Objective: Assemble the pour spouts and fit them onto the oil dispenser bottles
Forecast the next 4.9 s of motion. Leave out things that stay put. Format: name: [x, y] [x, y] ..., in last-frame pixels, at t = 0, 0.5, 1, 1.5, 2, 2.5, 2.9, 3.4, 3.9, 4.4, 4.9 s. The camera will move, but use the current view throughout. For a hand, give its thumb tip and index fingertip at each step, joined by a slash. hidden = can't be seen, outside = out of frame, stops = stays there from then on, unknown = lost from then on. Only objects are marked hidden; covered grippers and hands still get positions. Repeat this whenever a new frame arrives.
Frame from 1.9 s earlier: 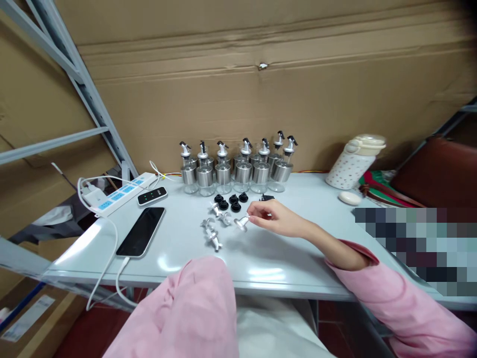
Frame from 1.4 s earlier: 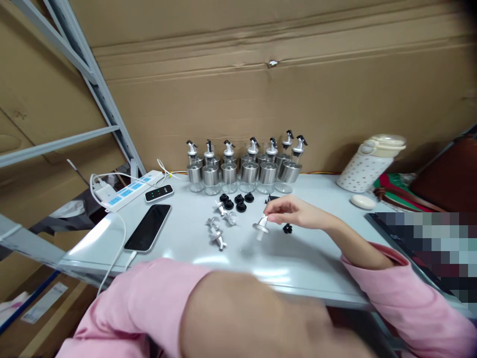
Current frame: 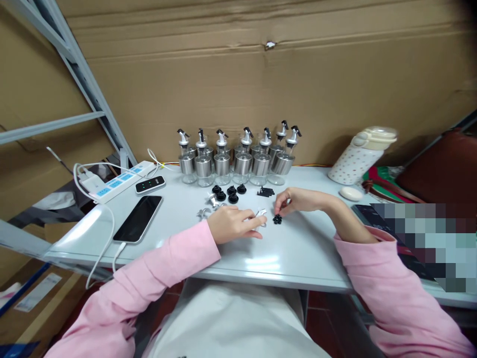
silver pour spout: [259, 216] [259, 214] [258, 215] [258, 214] [245, 197] [250, 198] [251, 200] [251, 200] [251, 198] [251, 197] [258, 184]
tiny black spout cap: hidden hidden [272, 211] [268, 204] [265, 200] [261, 195] [257, 190] [256, 191] [256, 191] [255, 190] hidden
left hand: [264, 239]/[263, 219] [265, 238]/[262, 219] [264, 237]/[261, 218] [261, 237]/[261, 218] [251, 206]/[246, 191] [254, 213]/[252, 200] [255, 215]/[249, 203] [255, 215]/[250, 203] [256, 217]/[251, 202] [254, 216]/[253, 201] [216, 182]/[219, 179]
right hand: [279, 217]/[274, 217] [279, 219]/[274, 219] [277, 217]/[272, 215] [270, 207]/[269, 208] [247, 221]/[244, 219] [253, 205]/[252, 208] [258, 192]/[255, 186] [257, 194]/[260, 191] [257, 195]/[260, 194] [256, 196]/[256, 190] [264, 182]/[264, 179]

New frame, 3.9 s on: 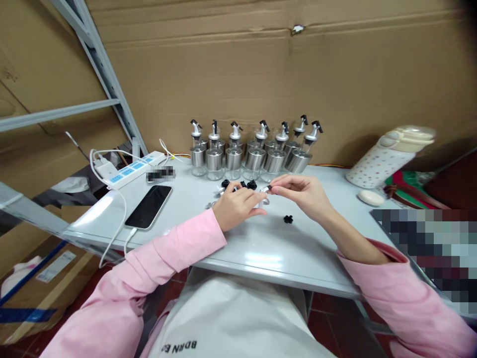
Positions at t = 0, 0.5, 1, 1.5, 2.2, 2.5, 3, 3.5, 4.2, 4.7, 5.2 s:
silver pour spout: [265, 194] [264, 193] [273, 180] [271, 182] [273, 179] [270, 186] [269, 196] [266, 194] [255, 188] [255, 193] [254, 195]
black round stopper: hidden hidden [229, 191] [232, 188] [258, 189] [262, 195] [264, 202] [260, 199] [255, 193] [255, 197] [254, 200]
left hand: [269, 213]/[264, 198] [266, 212]/[265, 197] [226, 176]/[230, 173] [233, 189]/[232, 187] [257, 201]/[252, 198] [259, 205]/[257, 197] [262, 216]/[272, 190] [260, 212]/[266, 193] [253, 196]/[259, 185] [252, 203]/[261, 192] [250, 208]/[256, 197]
right hand: [272, 191]/[274, 190] [270, 192]/[270, 186] [279, 178]/[278, 175] [277, 180]/[278, 177] [282, 178]/[281, 175] [277, 184]/[277, 182] [275, 192]/[275, 188] [273, 194]/[273, 191] [257, 196]/[254, 190] [254, 204]/[259, 197] [254, 210]/[259, 200]

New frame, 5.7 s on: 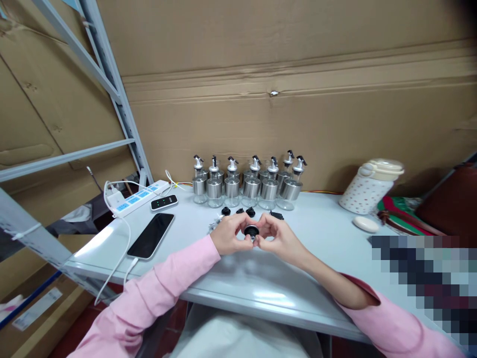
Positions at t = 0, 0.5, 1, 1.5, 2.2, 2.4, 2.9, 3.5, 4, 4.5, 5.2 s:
silver pour spout: [252, 226] [252, 213] [250, 216] [252, 222] [258, 223] [258, 222] [259, 220] [258, 221] hidden hidden hidden
black round stopper: [252, 232] [252, 222] [249, 224] [250, 227] [256, 231] [255, 231] [256, 229] [257, 231] hidden hidden hidden
black spout lever: hidden hidden [273, 215] [273, 221] [264, 208] [261, 212] [259, 212] [257, 212] [254, 217] [262, 183] [269, 154]
left hand: [247, 240]/[254, 229] [255, 229]/[253, 216] [253, 229]/[255, 220] [253, 232]/[258, 221] [259, 239]/[261, 227] [259, 239]/[261, 226] [260, 236]/[262, 223] [262, 240]/[260, 222] [258, 234]/[256, 224] [251, 228]/[251, 219] [256, 239]/[265, 233]
right hand: [253, 241]/[260, 233] [256, 226]/[257, 220] [280, 215]/[277, 219] [277, 224]/[277, 226] [266, 214]/[270, 216] [264, 217]/[269, 217] [263, 220]/[261, 213] [261, 220]/[260, 214] [247, 224]/[238, 218] [268, 145]/[273, 164] [269, 163]/[271, 157]

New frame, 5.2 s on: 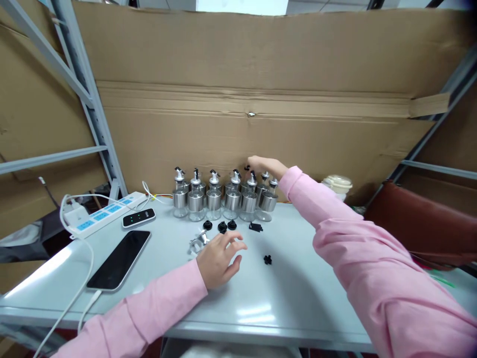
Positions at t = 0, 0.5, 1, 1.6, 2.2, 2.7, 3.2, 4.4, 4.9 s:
silver pour spout: hidden hidden hidden [244, 228] [246, 241] [258, 214] [259, 175] [246, 174] [246, 174]
black round stopper: hidden hidden hidden [242, 239] [251, 230] [257, 224] hidden hidden hidden
black spout lever: [247, 168] [282, 120] [259, 234] [252, 217] [259, 207] [263, 201] [263, 168] [246, 170] [246, 170]
glass oil bottle with steel sleeve: hidden [252, 161] [240, 256] [242, 259] [244, 261] [249, 252] [253, 197] [243, 193] [243, 193]
silver pour spout: hidden hidden [212, 249] [212, 249] [212, 249] [212, 249] [212, 249] [216, 244] [241, 250]
left hand: [237, 256]/[245, 249] [237, 252]/[221, 220] [252, 284]/[241, 238] [253, 288]/[241, 249] [254, 290]/[244, 248] [255, 291]/[242, 235] [246, 286]/[255, 266] [245, 276]/[248, 275] [246, 267]/[241, 250]
right hand: [248, 177]/[250, 171] [263, 130]/[265, 135] [247, 234]/[249, 238] [247, 211]/[247, 208] [237, 223]/[247, 221] [248, 231]/[251, 216] [248, 185]/[256, 174] [223, 247]/[222, 251] [246, 256]/[246, 253]

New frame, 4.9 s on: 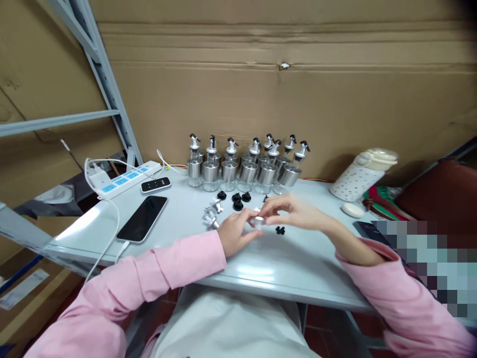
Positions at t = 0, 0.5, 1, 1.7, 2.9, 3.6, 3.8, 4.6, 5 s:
tiny black spout cap: hidden [270, 222] [265, 210] [264, 209] [257, 210] [259, 212] [259, 213] [260, 211] hidden
left hand: [261, 234]/[257, 219] [253, 231]/[255, 220] [253, 231]/[255, 219] [255, 231]/[256, 218] [252, 223]/[248, 218] [251, 224]/[250, 218] [251, 225]/[250, 218] [252, 223]/[249, 215] [253, 220]/[250, 207]
right hand: [263, 223]/[262, 222] [270, 226]/[270, 226] [267, 214]/[266, 213] [264, 211]/[263, 208] [267, 227]/[267, 223] [275, 226]/[274, 225] [276, 227]/[275, 227] [269, 217]/[265, 215] [258, 207]/[259, 212]

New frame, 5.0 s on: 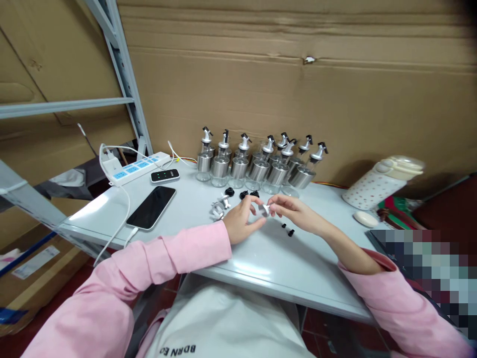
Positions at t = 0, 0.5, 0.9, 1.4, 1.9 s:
silver pour spout: [265, 210] [275, 194] [273, 200] [273, 205] [273, 206]
black round stopper: [246, 202] [246, 202] [254, 205] [267, 206] [268, 211]
left hand: [262, 219]/[260, 205] [247, 204]/[248, 201] [253, 210]/[254, 207] [262, 210]/[261, 213] [263, 215]/[271, 199]
right hand: [269, 206]/[268, 211] [281, 191]/[281, 197] [276, 196]/[278, 200] [277, 201]/[274, 204] [277, 206]/[273, 207]

